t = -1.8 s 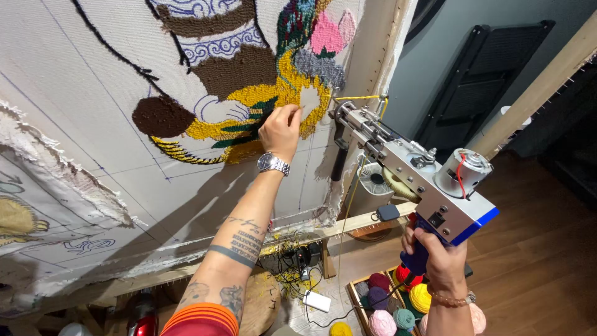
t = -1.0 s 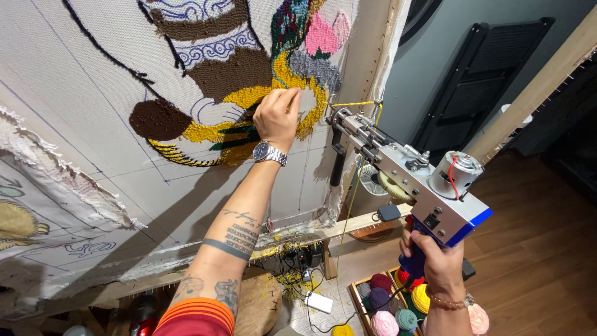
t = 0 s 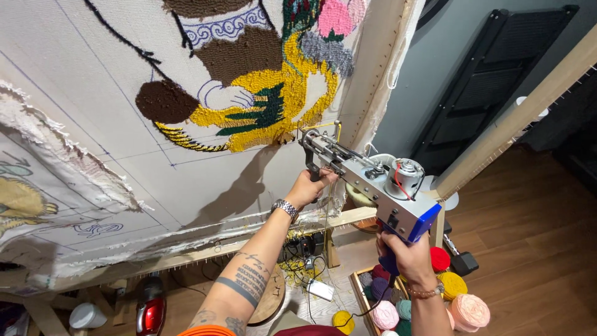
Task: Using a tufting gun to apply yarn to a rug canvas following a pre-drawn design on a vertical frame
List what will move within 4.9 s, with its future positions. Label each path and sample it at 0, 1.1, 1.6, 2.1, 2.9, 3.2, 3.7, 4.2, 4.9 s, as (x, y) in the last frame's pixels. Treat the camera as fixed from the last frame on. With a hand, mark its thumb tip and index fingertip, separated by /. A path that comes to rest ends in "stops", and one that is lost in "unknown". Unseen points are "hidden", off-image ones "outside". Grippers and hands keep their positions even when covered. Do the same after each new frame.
silver and blue tufting gun: (378, 187) (356, 174) (333, 168) (333, 163) (371, 180) (377, 184) (360, 182) (345, 175) (355, 175)
left hand: (335, 176)/(335, 179) (322, 169)/(318, 173) (307, 158)/(305, 153) (306, 154)/(303, 148) (326, 171)/(331, 169) (330, 175)/(336, 176) (323, 172)/(322, 175) (314, 161)/(313, 160) (313, 173)/(308, 176)
right hand: (382, 233)/(385, 237) (355, 214)/(355, 215) (317, 209)/(330, 199) (315, 198)/(324, 190) (363, 221)/(368, 216) (370, 228)/(376, 224) (355, 219)/(357, 224) (340, 210)/(338, 214) (347, 215)/(350, 218)

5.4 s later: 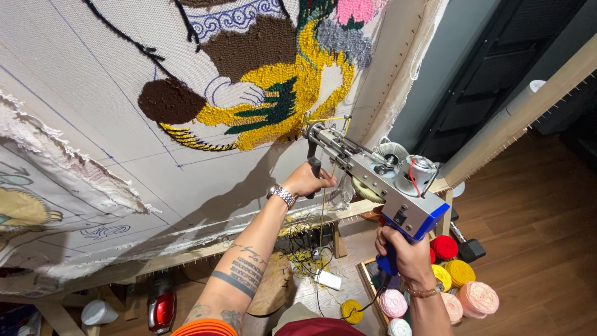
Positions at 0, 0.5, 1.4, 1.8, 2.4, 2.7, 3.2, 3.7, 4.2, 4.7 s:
silver and blue tufting gun: (386, 187) (375, 180) (353, 167) (366, 173) (408, 191) (420, 196) (422, 198) (399, 200) (382, 192) (375, 185)
left hand: (336, 184)/(335, 184) (337, 176)/(329, 175) (315, 147)/(310, 145) (323, 152)/(325, 148) (356, 167)/(356, 167) (326, 140)/(334, 140) (312, 127)/(314, 129) (343, 187)/(344, 166) (344, 178)/(340, 179) (334, 174)/(327, 177)
right hand: (382, 229)/(388, 236) (370, 219)/(374, 224) (342, 210)/(345, 217) (356, 216)/(358, 216) (402, 240)/(404, 241) (412, 246)/(416, 242) (415, 249)/(418, 248) (396, 247)/(400, 254) (381, 239)/(383, 240) (372, 227)/(372, 230)

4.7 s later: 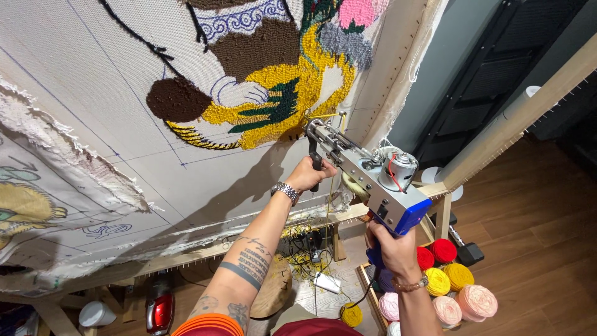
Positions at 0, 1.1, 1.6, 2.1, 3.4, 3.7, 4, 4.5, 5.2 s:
silver and blue tufting gun: (374, 181) (360, 166) (367, 168) (402, 181) (361, 167) (357, 165) (361, 161) (395, 181) (401, 186)
left hand: (334, 172)/(328, 174) (326, 142)/(321, 144) (321, 155)/(322, 143) (350, 164)/(353, 164) (334, 154)/(329, 154) (328, 149)/(324, 150) (328, 147)/(324, 147) (351, 173)/(350, 170) (352, 173)/(352, 174)
right hand: (371, 221)/(371, 224) (349, 203)/(344, 203) (357, 208)/(357, 217) (395, 228)/(398, 232) (357, 206)/(359, 195) (354, 212)/(358, 196) (356, 206)/(358, 196) (394, 226)/(396, 227) (401, 230)/(406, 226)

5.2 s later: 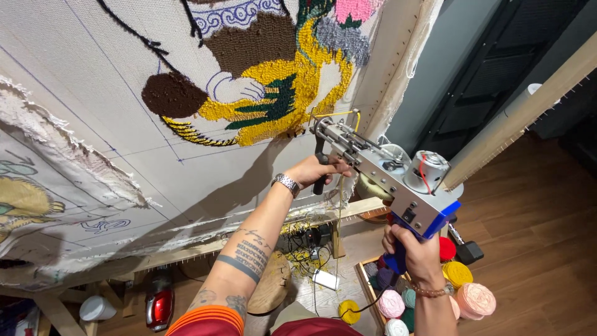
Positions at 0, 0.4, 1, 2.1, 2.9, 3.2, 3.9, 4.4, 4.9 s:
silver and blue tufting gun: (395, 181) (386, 174) (362, 165) (369, 162) (397, 180) (386, 178) (364, 165) (360, 161) (369, 156)
left hand: (346, 169)/(347, 169) (339, 171)/(340, 172) (315, 162)/(321, 151) (332, 145)/(326, 147) (351, 167)/(353, 167) (345, 165)/(343, 168) (335, 149)/(329, 151) (329, 142)/(319, 140) (332, 143)/(323, 141)
right hand: (393, 225)/(398, 221) (383, 217)/(388, 214) (355, 201)/(354, 204) (358, 202)/(359, 212) (392, 226)/(397, 228) (382, 220)/(386, 225) (362, 205)/(370, 192) (355, 203)/(363, 190) (363, 193)/(364, 197)

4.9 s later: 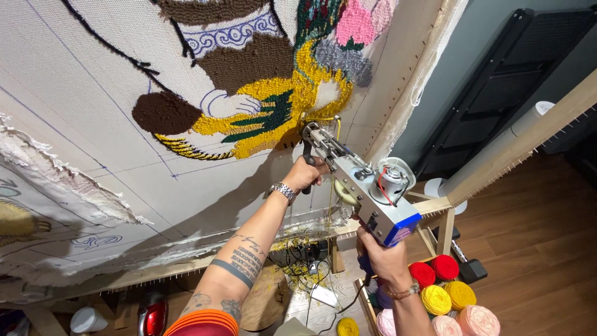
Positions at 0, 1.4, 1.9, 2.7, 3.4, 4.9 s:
silver and blue tufting gun: (368, 189) (384, 202) (348, 193) (359, 191) (389, 212) (401, 221)
left hand: (329, 170)/(320, 168) (335, 190)/(336, 186) (319, 172)/(315, 167) (323, 163)/(304, 170) (346, 191)/(346, 192) (311, 171)/(312, 173)
right hand: (360, 232)/(361, 235) (381, 252)/(382, 251) (348, 253)/(366, 230) (346, 233)/(341, 226) (381, 266)/(389, 270) (394, 271)/(398, 267)

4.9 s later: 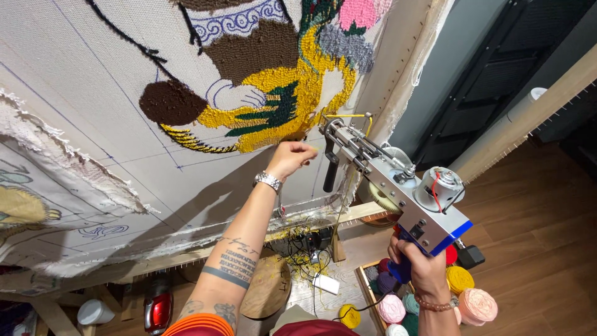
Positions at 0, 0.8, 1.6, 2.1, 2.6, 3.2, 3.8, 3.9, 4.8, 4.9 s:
silver and blue tufting gun: (404, 194) (403, 192) (391, 189) (385, 186) (364, 176) (366, 172) (373, 166) (377, 168) (403, 190) (396, 188)
left hand: (316, 152)/(317, 154) (316, 159)/(317, 155) (344, 182)/(340, 183) (338, 183)/(334, 184) (332, 167)/(325, 154) (328, 153)/(322, 148) (331, 146)/(324, 149) (333, 147)/(328, 144) (351, 171)/(354, 172) (347, 173)/(352, 173)
right hand: (398, 241)/(402, 237) (399, 241)/(404, 235) (389, 240)/(393, 241) (383, 232)/(385, 224) (367, 222)/(372, 220) (359, 213)/(351, 209) (367, 211)/(372, 210) (371, 217)/(378, 218) (403, 244)/(403, 230) (396, 243)/(402, 233)

